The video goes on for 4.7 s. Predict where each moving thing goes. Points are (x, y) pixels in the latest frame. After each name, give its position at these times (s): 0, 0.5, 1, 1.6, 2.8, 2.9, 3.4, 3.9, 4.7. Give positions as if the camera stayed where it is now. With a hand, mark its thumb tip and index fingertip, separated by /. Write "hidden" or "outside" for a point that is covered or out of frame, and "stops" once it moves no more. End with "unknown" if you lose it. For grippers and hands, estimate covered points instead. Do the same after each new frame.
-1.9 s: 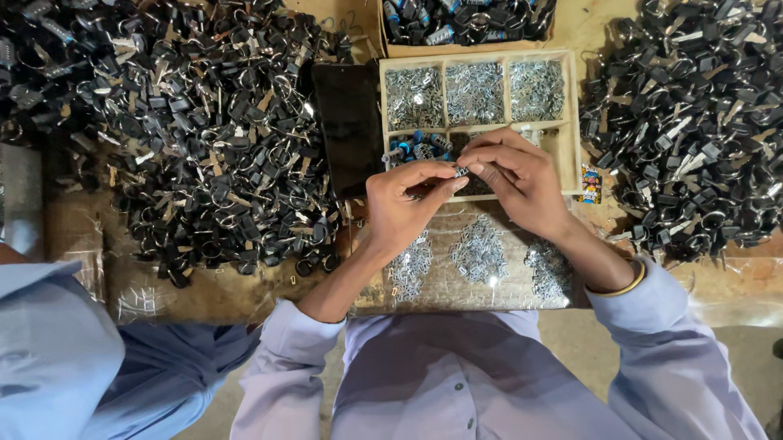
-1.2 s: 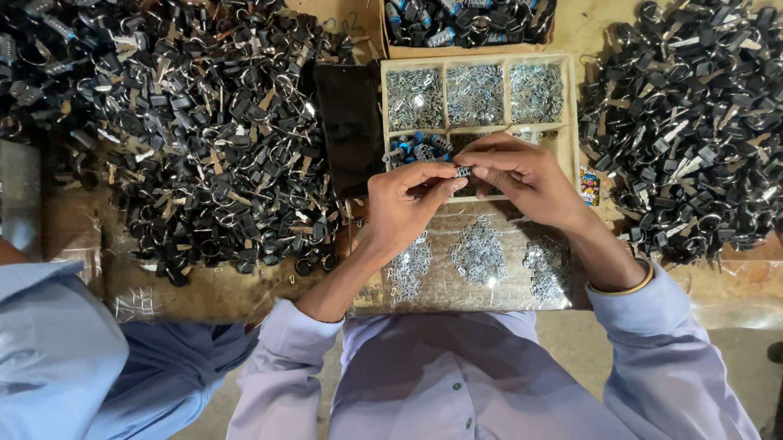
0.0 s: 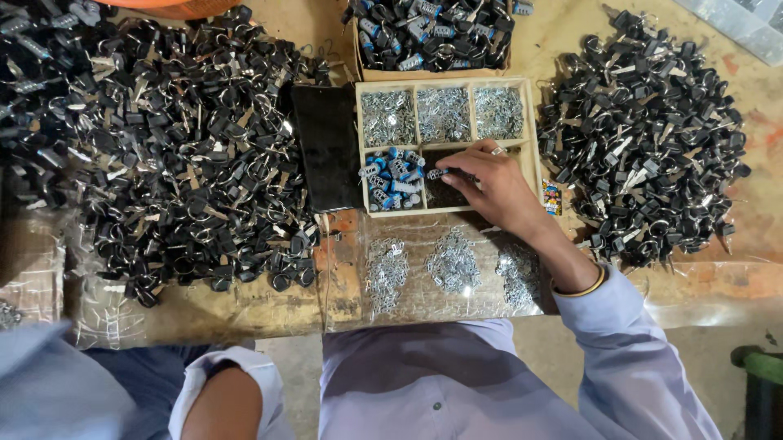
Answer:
grey lock cylinder with blue cap: (437, 175) (441, 169) (441, 169) (438, 169) (446, 176) (446, 175) stops
right hand: (446, 181)/(441, 164) (448, 176)/(445, 160) (450, 177)/(447, 163) (451, 176)/(448, 160) (458, 171)/(455, 164) (456, 169)/(454, 163) (467, 170)/(468, 158) (469, 161)/(471, 149) (465, 176)/(465, 163)

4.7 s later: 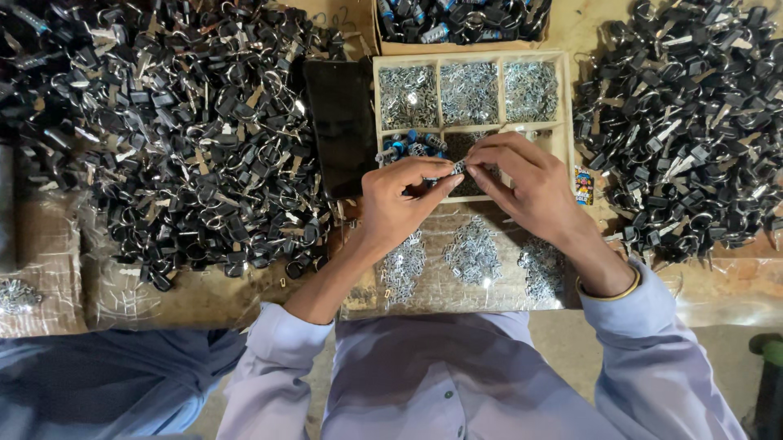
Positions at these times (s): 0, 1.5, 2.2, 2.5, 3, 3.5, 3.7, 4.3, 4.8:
grey lock cylinder with blue cap: (458, 167) (422, 307) (443, 313) (447, 309) (451, 308) (453, 315) (447, 312) (445, 305) (452, 305)
left hand: (455, 179)/(449, 166) (418, 320)/(408, 306) (438, 326)/(434, 312) (441, 322)/(436, 307) (446, 321)/(440, 306) (448, 328)/(441, 314) (442, 326)/(435, 311) (443, 320)/(435, 304) (446, 318)/(441, 306)
right hand: (472, 172)/(473, 159) (498, 317)/(510, 290) (508, 329)/(501, 317) (488, 319)/(487, 312) (465, 315)/(473, 307) (511, 304)/(511, 285) (504, 313)/(521, 280) (503, 319)/(498, 307) (464, 316)/(473, 304)

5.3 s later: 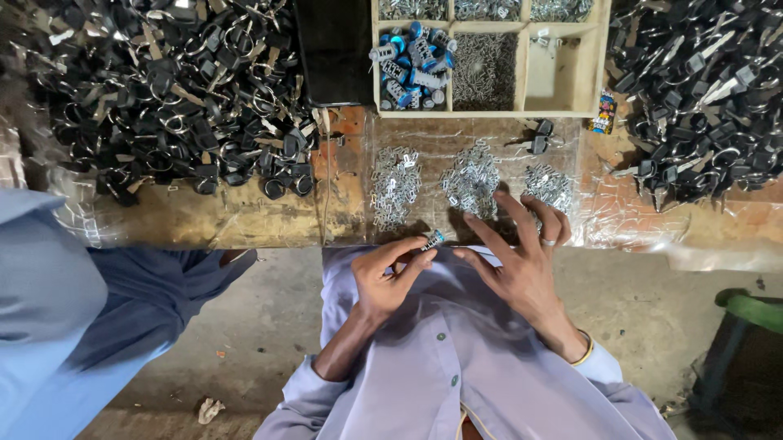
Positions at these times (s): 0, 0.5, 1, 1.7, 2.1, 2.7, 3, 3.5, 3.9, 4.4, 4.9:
right hand: (458, 254)/(470, 223) (466, 263)/(467, 256) (455, 246)/(459, 227) (458, 247)/(468, 222) (463, 255)/(467, 248) (448, 252)/(460, 233) (502, 229)/(514, 216) (493, 263)/(487, 251) (461, 249)/(458, 240) (455, 252)/(463, 239) (497, 237)/(515, 212)

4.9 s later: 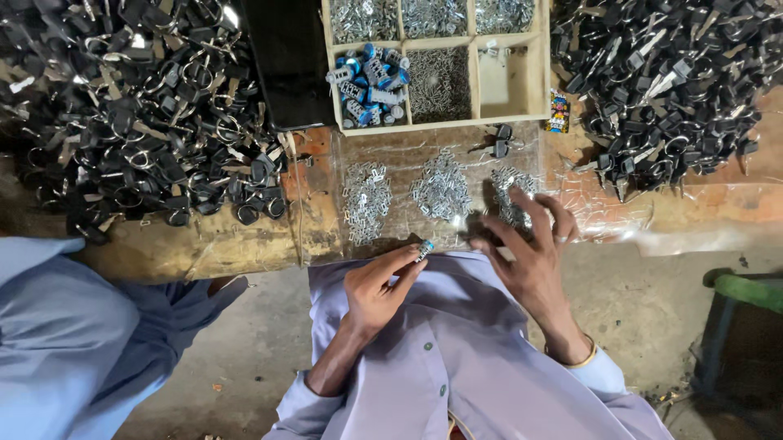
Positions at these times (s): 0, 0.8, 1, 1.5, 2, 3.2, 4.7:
grey lock cylinder with blue cap: (425, 249) (423, 244) (426, 245) (423, 266) (417, 251) hidden hidden
black-headed keys on a ring: (499, 142) (499, 142) (499, 142) (480, 194) (464, 237) hidden hidden
left hand: (420, 263)/(412, 249) (417, 261)/(412, 244) (416, 265)/(416, 251) (416, 269)/(418, 257) (410, 254)/(412, 242) (423, 232)/(414, 220) (422, 203)/(421, 171)
right hand: (476, 243)/(490, 216) (433, 262)/(437, 245) (430, 264)/(441, 244) (481, 168)/(485, 145) (463, 246)/(463, 229) outside (493, 155)/(499, 139)

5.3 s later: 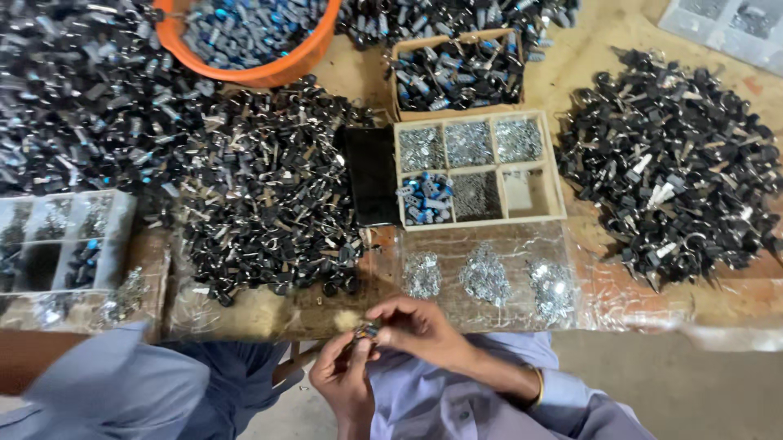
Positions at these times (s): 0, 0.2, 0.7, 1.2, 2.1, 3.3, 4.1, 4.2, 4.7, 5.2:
small shiny packet: (366, 331) (362, 336) (486, 387) hidden hidden hidden (600, 2) hidden hidden hidden
left hand: (363, 342)/(356, 333) (360, 345)/(352, 338) (359, 314)/(346, 304) (360, 307)/(354, 299) (366, 307)/(359, 298) (363, 312)/(359, 306) (360, 304)/(361, 298) (356, 304)/(358, 296) (355, 313)/(357, 306) (349, 320)/(355, 312)
right hand: (379, 337)/(369, 315) (372, 359)/(367, 326) (478, 382)/(483, 358) outside outside outside (603, 11)/(601, 16) unknown

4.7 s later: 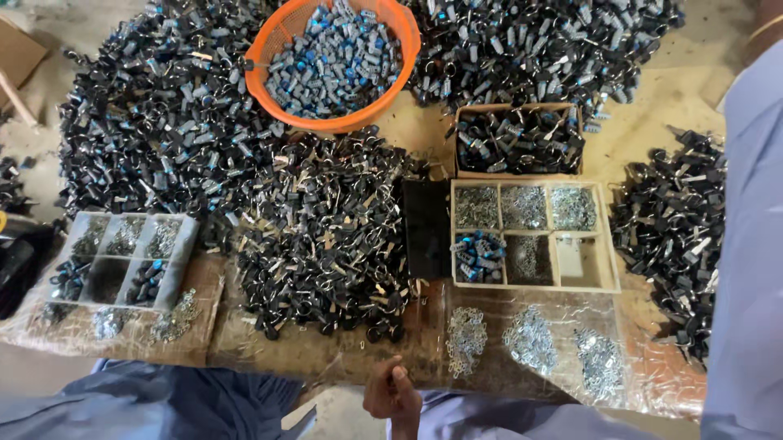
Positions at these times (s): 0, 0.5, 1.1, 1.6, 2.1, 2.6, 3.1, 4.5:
left hand: (392, 356)/(393, 348) (386, 362)/(390, 353) (391, 365)/(394, 357) (387, 365)/(391, 363) (389, 371)/(390, 361) (421, 352)/(423, 339) (450, 246)/(444, 224) (505, 267)/(500, 250)

